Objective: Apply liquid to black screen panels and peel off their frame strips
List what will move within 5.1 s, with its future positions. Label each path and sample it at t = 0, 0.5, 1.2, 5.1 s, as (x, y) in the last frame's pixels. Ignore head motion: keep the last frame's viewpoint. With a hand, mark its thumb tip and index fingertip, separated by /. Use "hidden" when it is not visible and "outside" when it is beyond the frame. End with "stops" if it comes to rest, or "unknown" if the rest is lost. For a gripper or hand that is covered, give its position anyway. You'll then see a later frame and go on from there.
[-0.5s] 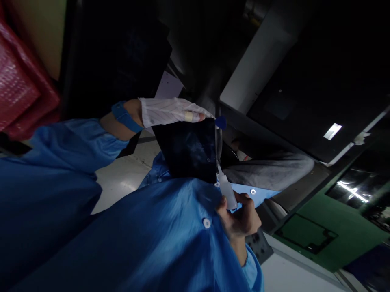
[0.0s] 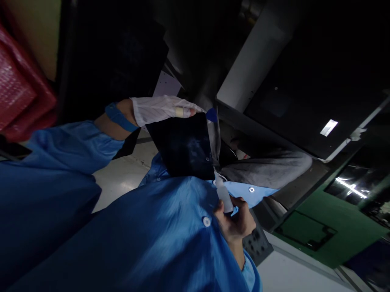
translucent squeeze bottle: (224, 196) (225, 203) (226, 207) (339, 90)
blue plastic pry pick: (211, 115) (208, 112) (205, 110) (243, 172)
left hand: (197, 113)/(198, 112) (193, 110)/(192, 112) (189, 109)/(193, 108) unknown
right hand: (221, 198)/(224, 198) (223, 205)/(224, 205) (223, 209)/(226, 214) (230, 170)/(229, 174)

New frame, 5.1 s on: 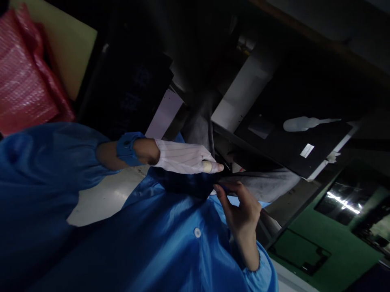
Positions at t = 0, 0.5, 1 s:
blue plastic pry pick: (229, 187) (228, 187) (298, 157)
right hand: (217, 184)/(217, 188) (217, 185)/(216, 188) (285, 148)/(285, 154)

